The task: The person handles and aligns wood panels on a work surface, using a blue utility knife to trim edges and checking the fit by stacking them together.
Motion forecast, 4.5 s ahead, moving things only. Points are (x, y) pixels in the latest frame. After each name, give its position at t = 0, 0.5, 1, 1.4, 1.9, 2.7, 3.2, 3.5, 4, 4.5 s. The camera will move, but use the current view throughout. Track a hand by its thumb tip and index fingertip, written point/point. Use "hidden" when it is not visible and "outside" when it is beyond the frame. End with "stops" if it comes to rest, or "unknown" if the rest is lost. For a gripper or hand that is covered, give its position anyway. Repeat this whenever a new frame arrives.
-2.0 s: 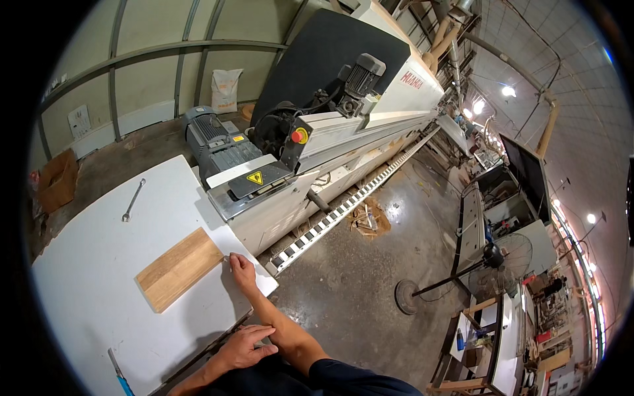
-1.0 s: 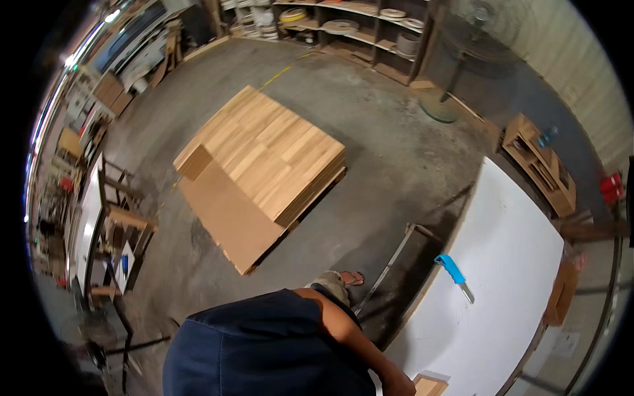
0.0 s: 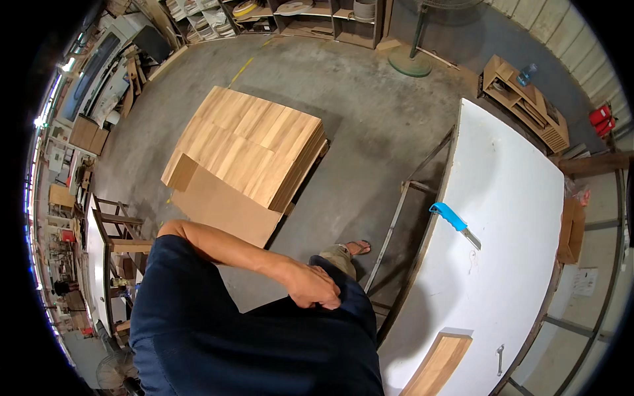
left hand: (310, 306)/(316, 304) (323, 300)/(332, 302) (347, 302)/(351, 301) (425, 303)/(438, 292) outside outside outside unknown
right hand: (437, 351)/(440, 353) (434, 353)/(440, 357) (430, 355)/(437, 361) (415, 374)/(422, 382) outside stops

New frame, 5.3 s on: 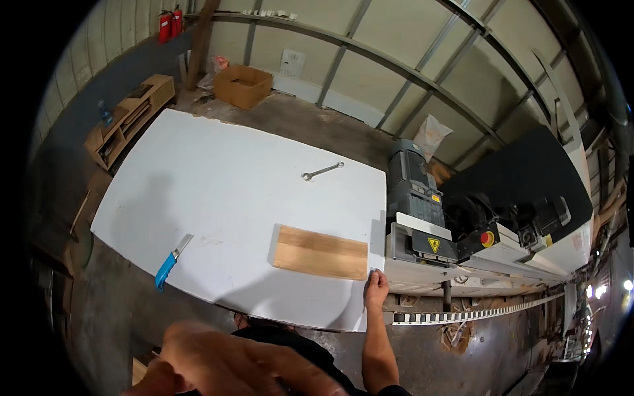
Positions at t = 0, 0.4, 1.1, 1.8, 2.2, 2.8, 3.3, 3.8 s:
light wood panel: hidden hidden hidden hidden hidden (435, 259) (408, 243) (368, 248)
left hand: outside outside outside (293, 304)/(300, 274) (276, 274)/(279, 250) (273, 267)/(278, 247) (280, 271)/(279, 250) (314, 270)/(312, 257)
right hand: (373, 273)/(373, 269) (373, 272)/(374, 268) (377, 272)/(376, 268) (370, 273)/(372, 269) (364, 274)/(368, 269) (354, 280)/(359, 273) (387, 254)/(379, 256) (343, 262)/(340, 261)

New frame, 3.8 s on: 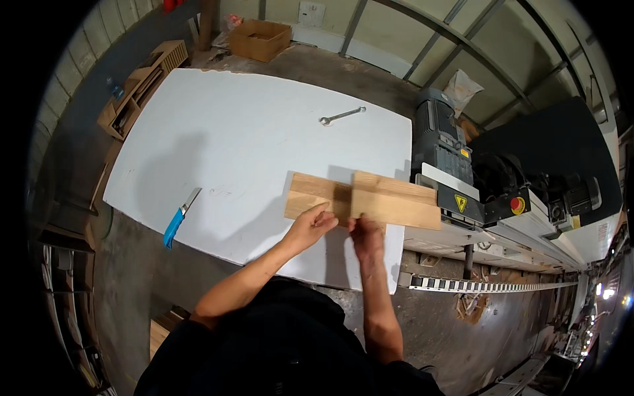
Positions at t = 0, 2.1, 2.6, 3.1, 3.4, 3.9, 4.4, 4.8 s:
stack of wood panels: (319, 198) (341, 202) (336, 207) (330, 202) stops
light wood panel: (395, 201) (341, 201) (336, 206) (330, 200) stops
light wood panel: hidden hidden (469, 222) (438, 199) (434, 195) (361, 205) (286, 204) (227, 208)
left hand: (334, 221)/(334, 207) (297, 202)/(285, 184) (288, 208)/(280, 191) (288, 208)/(278, 190) (319, 223)/(314, 202) (318, 218)/(319, 212) (239, 205)/(247, 199) (183, 230)/(175, 221)
right hand: (367, 214)/(364, 214) (384, 226)/(386, 220) (378, 229)/(379, 225) (432, 209)/(415, 209) (422, 199)/(412, 199) (341, 228)/(338, 226) (352, 220)/(347, 218) (278, 234)/(276, 222)

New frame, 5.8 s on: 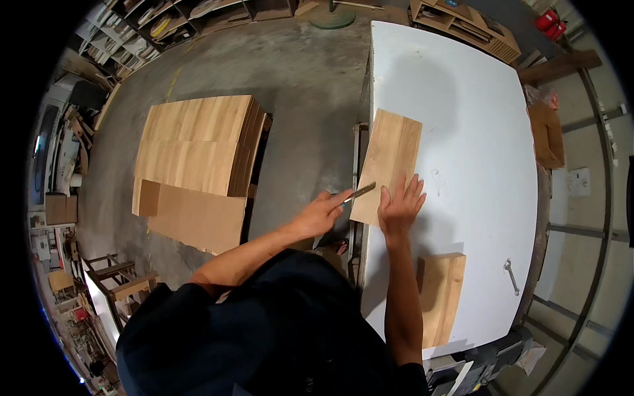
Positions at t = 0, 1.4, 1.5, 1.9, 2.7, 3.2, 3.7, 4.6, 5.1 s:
blue utility knife: (349, 198) (350, 180) (350, 177) (354, 161) (363, 132) (367, 116) (330, 192) (328, 150) (306, 112)
left hand: (341, 207)/(349, 190) (353, 187)/(359, 169) (354, 183)/(359, 166) (358, 168)/(363, 151) (366, 140)/(370, 125) (369, 123)/(371, 108) (342, 200)/(365, 189) (351, 169)/(369, 162) (338, 110)/(358, 101)
right hand: (386, 189)/(406, 174) (384, 190)/(405, 174) (384, 191)/(405, 174) (384, 192)/(405, 175) (385, 193)/(404, 175) (384, 195)/(404, 178) (385, 198)/(402, 179) (387, 198)/(402, 179) (346, 187)/(397, 173)

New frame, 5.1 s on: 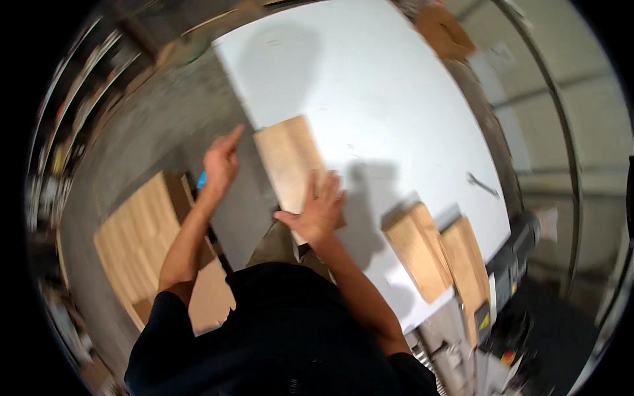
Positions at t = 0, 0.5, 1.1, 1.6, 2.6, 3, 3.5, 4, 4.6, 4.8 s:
blue utility knife: (204, 178) (274, 107) stops
stack of wood panels: (418, 251) (418, 251) (417, 248) (410, 242) (410, 242) (410, 242) (415, 234) (410, 234) (410, 251) (409, 254)
light wood panel: (297, 176) (382, 239) (429, 256) (430, 259) hidden hidden hidden hidden hidden hidden
light wood panel: (468, 272) (468, 272) (468, 272) (468, 272) (459, 233) (473, 235) (435, 257) (425, 256) hidden hidden
light wood panel: hidden (477, 304) (477, 304) (465, 299) (407, 237) (407, 237) hidden hidden hidden hidden
left hand: (232, 150)/(243, 130) (323, 142)/(330, 124) (387, 227)/(392, 209) (424, 265)/(431, 255) (431, 201)/(424, 189) (439, 185)/(442, 179) (386, 204)/(400, 183) (405, 211)/(402, 207) (382, 227)/(402, 205) (383, 232)/(410, 202)
right hand: (281, 213)/(317, 172) (361, 279)/(393, 237) (434, 286)/(442, 282) (448, 288)/(445, 286) (454, 263)/(448, 267) (469, 254)/(475, 257) (430, 281)/(442, 280) (435, 267)/(429, 268) (403, 298)/(433, 298) (401, 300)/(432, 298)

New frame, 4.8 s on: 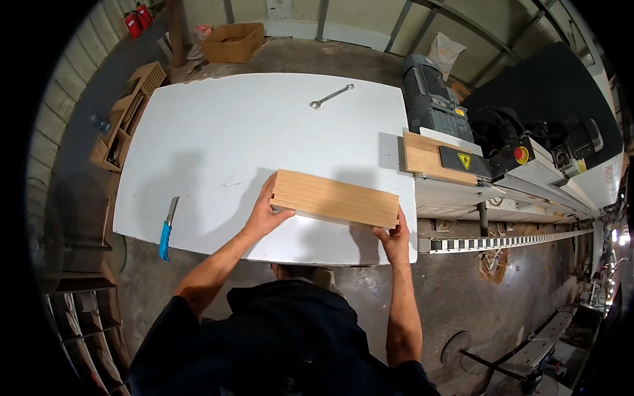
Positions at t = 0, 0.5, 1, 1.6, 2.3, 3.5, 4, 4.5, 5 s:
stack of wood panels: (335, 199) (335, 199) (336, 205) (339, 211) (292, 210) (242, 354) (276, 368) outside outside
left hand: (292, 212)/(280, 175) (291, 213)/(280, 171) (286, 216)/(283, 173) (294, 218)/(286, 179) (246, 230)/(243, 224) (254, 394)/(260, 383) (303, 394)/(305, 384) outside outside
right hand: (371, 230)/(393, 202) (370, 231)/(394, 200) (371, 233)/(395, 199) (374, 235)/(391, 213) (350, 181)/(343, 180) (212, 330)/(217, 320) (245, 368)/(243, 354) outside outside

